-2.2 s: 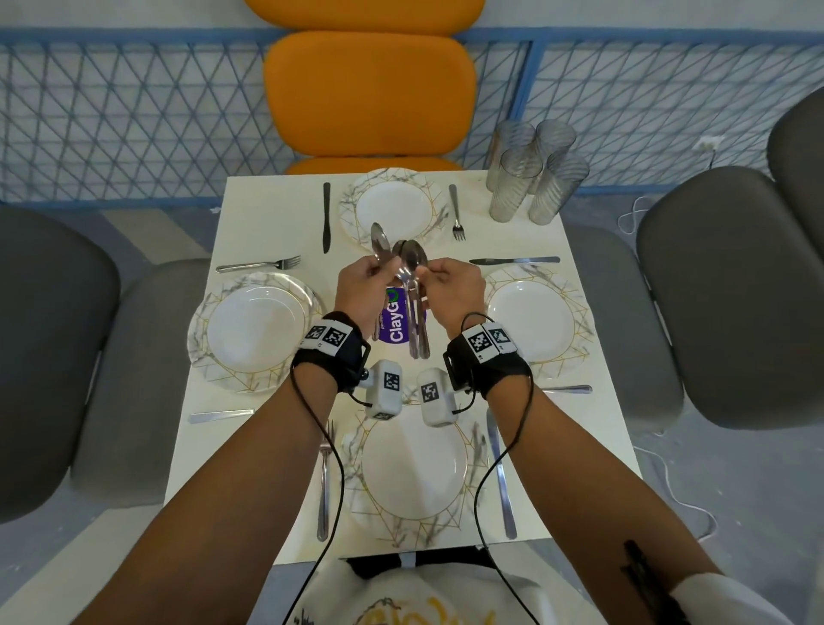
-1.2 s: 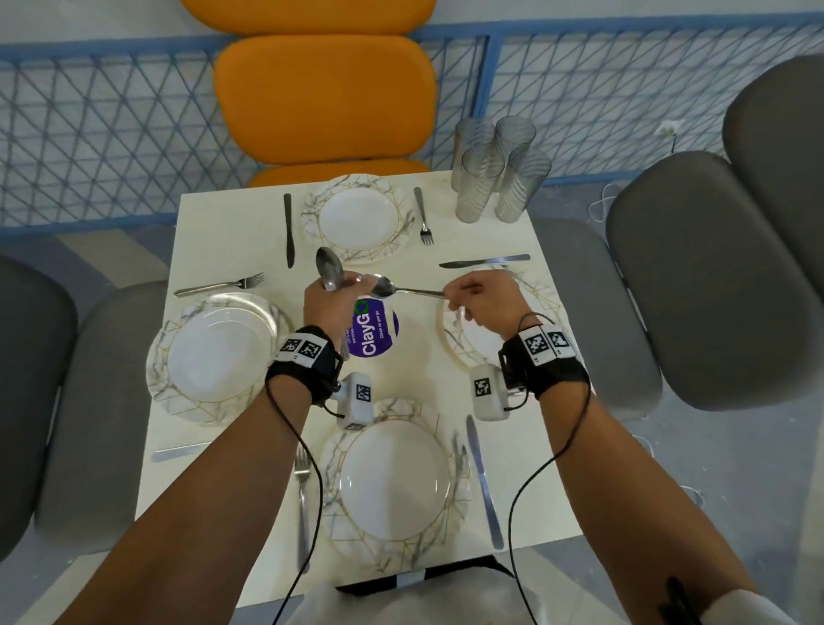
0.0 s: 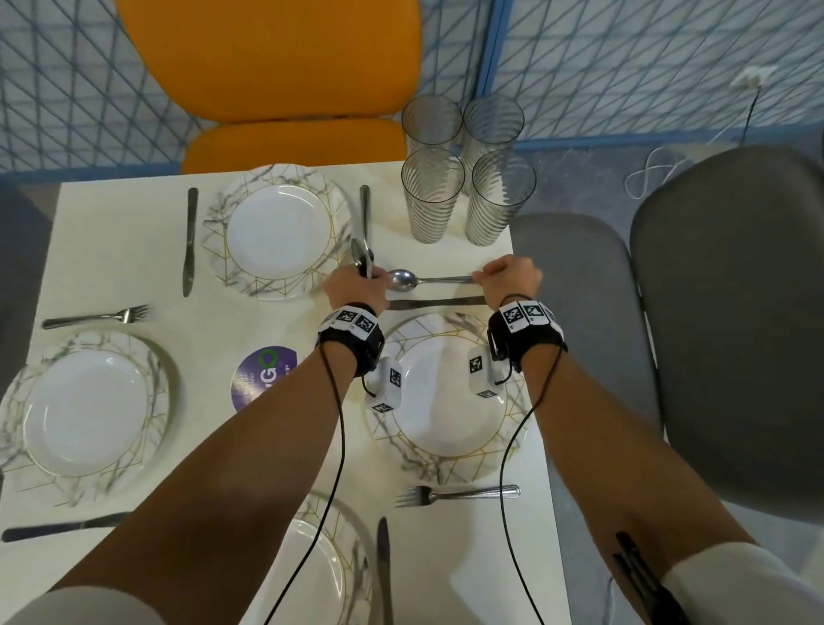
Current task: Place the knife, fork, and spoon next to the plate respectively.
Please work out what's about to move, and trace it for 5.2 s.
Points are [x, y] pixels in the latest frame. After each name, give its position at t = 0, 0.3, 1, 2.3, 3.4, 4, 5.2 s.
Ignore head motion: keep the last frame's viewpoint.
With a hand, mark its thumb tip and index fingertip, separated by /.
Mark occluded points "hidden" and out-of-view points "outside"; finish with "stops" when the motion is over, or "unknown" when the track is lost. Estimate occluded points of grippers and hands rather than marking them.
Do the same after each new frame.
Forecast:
metal spoon: hidden hidden hidden [369, 582] [414, 592] stops
metal spoon: [362, 267] [364, 268] [316, 306] [319, 499] [386, 528] [298, 526] outside
left hand: [381, 267]/[381, 281] [382, 271]/[380, 282] [339, 292]/[340, 299] [346, 519]/[347, 512] [407, 543]/[397, 552] [315, 532]/[321, 534] outside
right hand: [475, 273]/[484, 272] [476, 274]/[485, 274] [374, 323]/[374, 313] [362, 583]/[366, 589] [412, 591]/[420, 587] [310, 516]/[324, 533] [70, 568]/[79, 553]

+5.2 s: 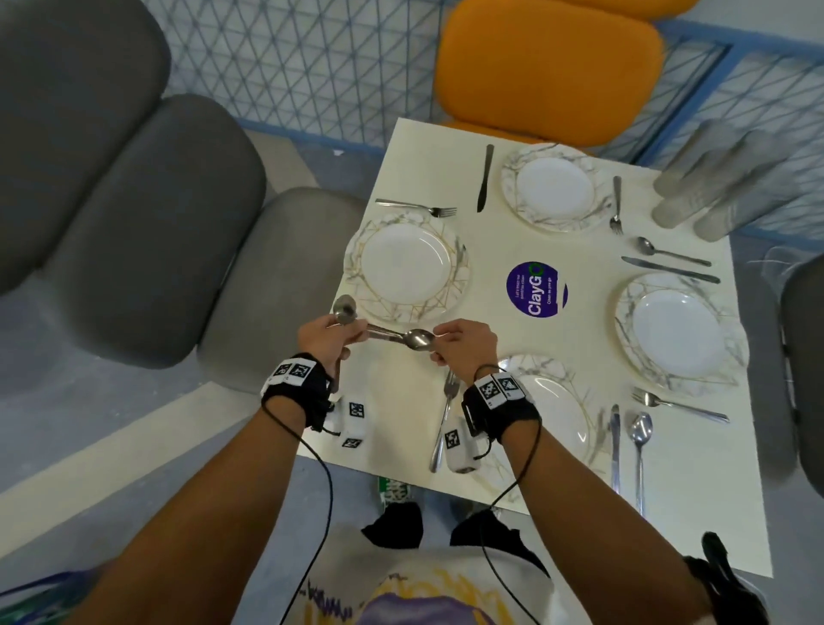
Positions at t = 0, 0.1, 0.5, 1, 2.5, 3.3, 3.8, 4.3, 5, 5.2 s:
metal spoon: [397, 336] [389, 345] [378, 351] [375, 354] stops
metal spoon: [341, 329] [333, 336] [323, 346] [316, 343] [490, 275] [500, 187] [475, 161] [472, 170] stops
left hand: [366, 328]/[357, 323] [355, 337]/[346, 330] [341, 344]/[332, 346] [339, 344]/[323, 353] [495, 277]/[500, 270] [504, 164]/[488, 160] [475, 162]/[474, 156] [472, 177]/[470, 173] [469, 178]/[466, 168] [468, 178]/[464, 167]
right hand: [433, 343]/[434, 337] [423, 350]/[422, 347] [421, 356]/[417, 354] [414, 358]/[409, 354] [520, 243]/[515, 254] [519, 232]/[529, 228] [491, 200]/[496, 200] [515, 250]/[511, 242] stops

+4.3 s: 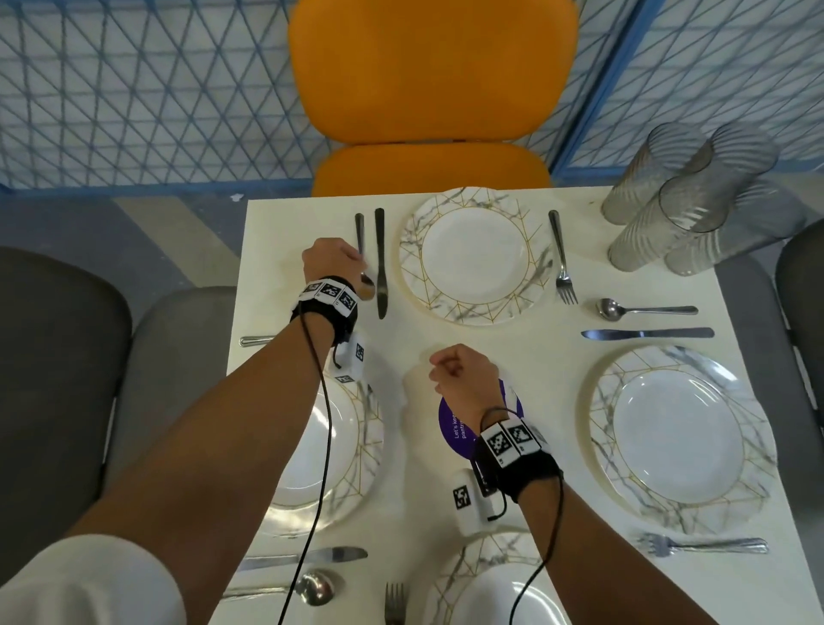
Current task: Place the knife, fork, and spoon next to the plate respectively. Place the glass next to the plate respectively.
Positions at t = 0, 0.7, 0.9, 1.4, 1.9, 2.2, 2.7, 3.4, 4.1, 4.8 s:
ribbed clear glass: [663, 224] [663, 224] [663, 224] [663, 224] [663, 224] [663, 224] [660, 222] [608, 251] [452, 441] [442, 463]
ribbed clear glass: [731, 231] [731, 231] [731, 231] [731, 231] [731, 231] [731, 231] [728, 225] [719, 260] [576, 491] [596, 510]
left hand: [362, 268]/[359, 262] [359, 269]/[353, 251] [358, 269]/[350, 252] [355, 267]/[351, 248] [465, 262]/[478, 260] [628, 237]/[628, 230] [730, 246]/[658, 173] [678, 273]/[609, 224] [496, 518]/[426, 439] [489, 567]/[416, 474]
right hand: [440, 371]/[431, 364] [447, 373]/[438, 368] [446, 373]/[438, 369] [449, 377]/[441, 372] [591, 339]/[575, 330] [762, 254]/[750, 246] [728, 236]/[794, 178] [732, 280]/[790, 229] [572, 539]/[608, 456] [589, 556]/[624, 465]

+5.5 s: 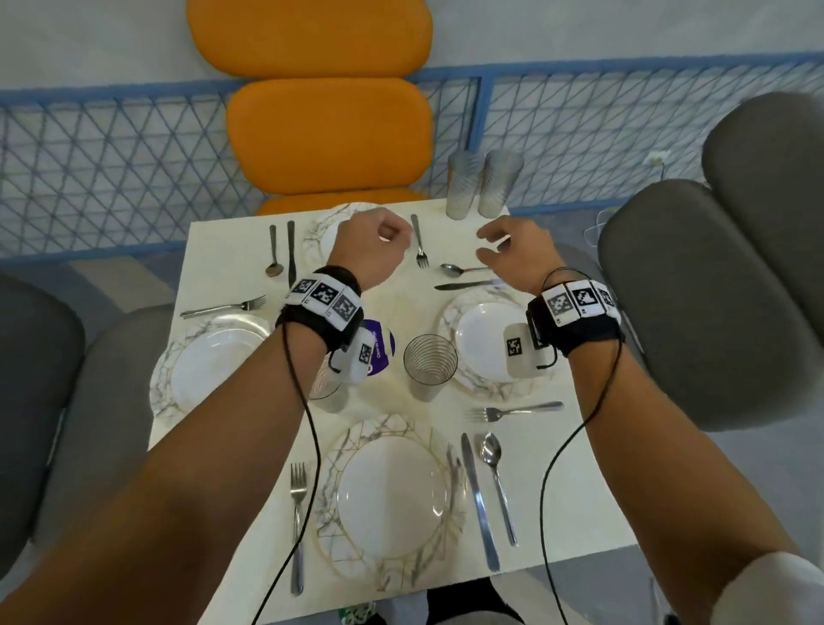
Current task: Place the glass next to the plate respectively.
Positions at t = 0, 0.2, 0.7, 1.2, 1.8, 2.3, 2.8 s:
ribbed clear glass: [462, 184] [462, 184] [461, 184] [461, 187] [393, 211] [321, 267] [317, 282]
ribbed clear glass: [498, 183] [498, 183] [492, 184] [493, 184] [454, 212] [413, 274] [411, 273]
left hand: [404, 236]/[408, 235] [442, 186]/[446, 187] [481, 176]/[458, 146] [488, 174]/[457, 151] [418, 195]/[380, 177] [332, 252]/[293, 230] [328, 273]/[285, 251]
right hand: [478, 252]/[480, 238] [503, 201]/[502, 190] [498, 180]/[510, 135] [497, 180]/[514, 147] [460, 210]/[478, 170] [407, 279]/[420, 236] [403, 278]/[417, 237]

